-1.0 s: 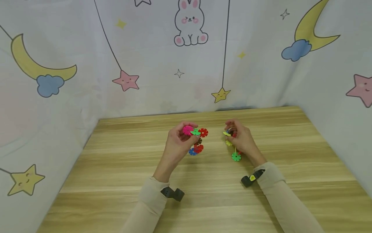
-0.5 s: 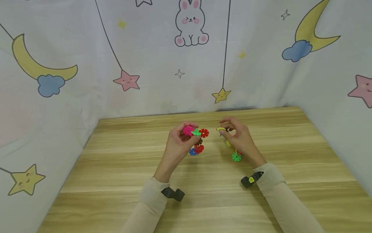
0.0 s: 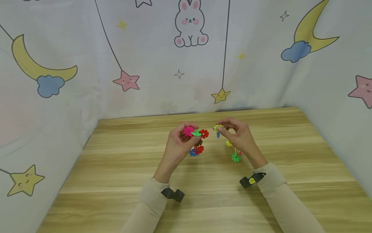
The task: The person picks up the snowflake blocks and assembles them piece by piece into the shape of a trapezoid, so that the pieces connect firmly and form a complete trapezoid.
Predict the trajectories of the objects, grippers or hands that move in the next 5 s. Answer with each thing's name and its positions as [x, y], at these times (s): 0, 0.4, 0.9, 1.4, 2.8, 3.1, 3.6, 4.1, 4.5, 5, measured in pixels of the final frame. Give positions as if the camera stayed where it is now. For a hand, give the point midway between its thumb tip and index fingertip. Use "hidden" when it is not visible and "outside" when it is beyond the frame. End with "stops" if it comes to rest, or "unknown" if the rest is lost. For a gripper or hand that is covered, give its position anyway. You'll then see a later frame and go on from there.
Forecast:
large multicolored snowflake block assembly: [198, 141] [199, 142] [201, 143] [203, 144] [203, 141] [205, 140] [203, 141] [206, 139] [202, 141] [179, 138]
yellow, blue and brown snowflake cluster: [219, 130] [217, 127] [216, 126] [216, 125] [210, 122] [207, 121] [200, 128] [199, 130] [194, 129] [169, 120]
left hand: [196, 133] [196, 135] [199, 136] [201, 136] [199, 132] [200, 131] [198, 128] [200, 132] [194, 129] [169, 120]
right hand: [214, 126] [214, 123] [214, 122] [214, 121] [211, 121] [211, 122] [205, 128] [206, 127] [206, 126] [204, 130]

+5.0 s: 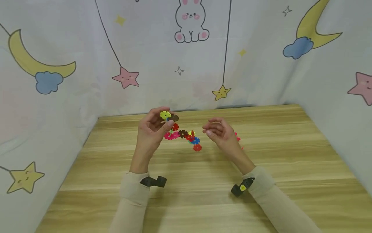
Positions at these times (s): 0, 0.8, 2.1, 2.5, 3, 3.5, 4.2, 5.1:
large multicolored snowflake block assembly: [179, 134] [176, 138] [186, 140] [190, 144] [193, 146] [202, 150] [202, 147] [201, 145]
yellow, blue and brown snowflake cluster: [169, 116] [166, 120] [178, 124] [183, 127] [188, 130] [196, 134] [193, 130] [187, 136]
red snowflake block: [198, 148] [198, 147] [203, 135] [200, 137] [201, 136] [208, 138] [206, 132] [201, 133]
left hand: [169, 116] [166, 119] [178, 124] [184, 128] [189, 130] [198, 134] [195, 129] [198, 132]
right hand: [204, 127] [194, 143] [202, 130] [200, 130] [201, 129] [204, 129] [204, 126] [221, 116]

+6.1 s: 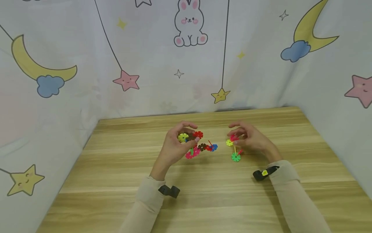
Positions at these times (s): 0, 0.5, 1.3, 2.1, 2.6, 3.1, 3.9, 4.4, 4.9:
large multicolored snowflake block assembly: [199, 148] [200, 148] [201, 149] [204, 151] [206, 153] [208, 153] [207, 150] [206, 152] [205, 149]
yellow, blue and brown snowflake cluster: [185, 138] [186, 139] [187, 139] [190, 141] [193, 142] [194, 142] [190, 140] stops
red snowflake block: [199, 135] [199, 136] [201, 136] [204, 138] [207, 140] [207, 138] [203, 135] [203, 137] [201, 133]
yellow and pink snowflake cluster: [232, 140] [232, 138] [227, 131] [223, 128] [219, 129] [216, 130] [213, 128] [211, 131] [210, 126]
left hand: [195, 134] [196, 134] [197, 135] [200, 138] [204, 140] [204, 139] [201, 136] [201, 138] [200, 134]
right hand: [228, 135] [223, 136] [223, 130] [220, 126] [218, 126] [215, 127] [212, 126] [211, 129] [210, 126]

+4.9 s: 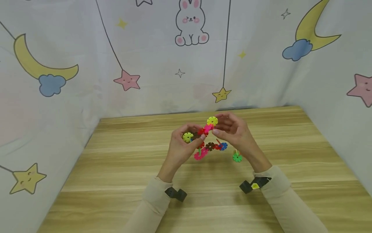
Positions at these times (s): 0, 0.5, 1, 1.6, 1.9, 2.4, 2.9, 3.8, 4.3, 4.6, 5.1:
large multicolored snowflake block assembly: [206, 148] [213, 144] [211, 149] [210, 149] [205, 145] [182, 139] [179, 141] [178, 141] [179, 142] [180, 142] [187, 145]
yellow, blue and brown snowflake cluster: [189, 138] [205, 147] [201, 151] [200, 151] [193, 146] [168, 141] [165, 142] [163, 141] [165, 142] [165, 142] [174, 145]
red snowflake block: [202, 132] [208, 135] [204, 136] [199, 137] [196, 137] [171, 131] [169, 133] [167, 133] [169, 133] [170, 134] [179, 137]
yellow and pink snowflake cluster: [211, 124] [208, 127] [204, 130] [203, 131] [194, 126] [169, 120] [166, 121] [165, 121] [167, 121] [168, 122] [178, 125]
teal snowflake block: hidden [192, 142] [192, 142] [192, 142] [192, 142] [192, 142] [192, 142] [199, 143] [214, 144] [214, 144] [221, 132]
left hand: [201, 133] [200, 129] [204, 130] [203, 132] [194, 127] [168, 121] [165, 123] [164, 123] unknown
right hand: [211, 125] [211, 124] [207, 127] [207, 127] [215, 119] [217, 119] [210, 121] [198, 136] [213, 137] [213, 138] [217, 130]

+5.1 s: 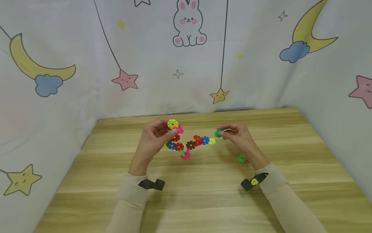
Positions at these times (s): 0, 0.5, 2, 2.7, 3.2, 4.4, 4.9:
large multicolored snowflake block assembly: [184, 146] [189, 148] [207, 155] [210, 148] [206, 142] [215, 148] [215, 148]
yellow, blue and brown snowflake cluster: [171, 146] [175, 147] [193, 154] [194, 149] [191, 144] [199, 154] [199, 154]
red snowflake block: [176, 138] [181, 139] [199, 145] [198, 140] [192, 134] [200, 143] [200, 142]
yellow and pink snowflake cluster: [175, 126] [180, 128] [198, 133] [194, 128] [186, 123] [193, 130] [194, 129]
teal snowflake block: [219, 133] [216, 132] [209, 139] [207, 133] [199, 126] [209, 133] [208, 133]
left hand: [174, 128] [179, 129] [197, 135] [193, 130] [184, 125] [199, 131] unknown
right hand: [215, 131] [212, 130] [205, 137] [217, 128] [221, 129] [236, 127] [236, 127]

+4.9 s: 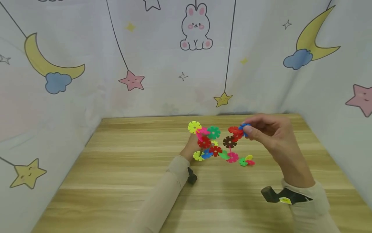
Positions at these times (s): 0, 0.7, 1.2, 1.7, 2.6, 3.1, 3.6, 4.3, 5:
large multicolored snowflake block assembly: [219, 149] [218, 150] [217, 149] [215, 152] [212, 155] [210, 151] [208, 155] [208, 151] [205, 145]
yellow, blue and brown snowflake cluster: [203, 155] [202, 156] [202, 156] [200, 157] [198, 162] hidden hidden [193, 157] [189, 149]
yellow and pink snowflake cluster: [198, 130] [197, 132] [197, 132] [197, 137] [193, 141] [190, 141] [187, 141] [185, 134] [182, 123]
teal snowflake block: [213, 133] [212, 134] [212, 134] [208, 137] hidden hidden hidden [200, 135] [197, 126]
yellow snowflake block: hidden hidden [178, 121] [194, 130] [213, 139] [211, 136] [211, 137] [212, 134] [214, 127]
right hand: [239, 129] [238, 130] [238, 129] [234, 131] [227, 135] [224, 137] [223, 138] [226, 133] [227, 129]

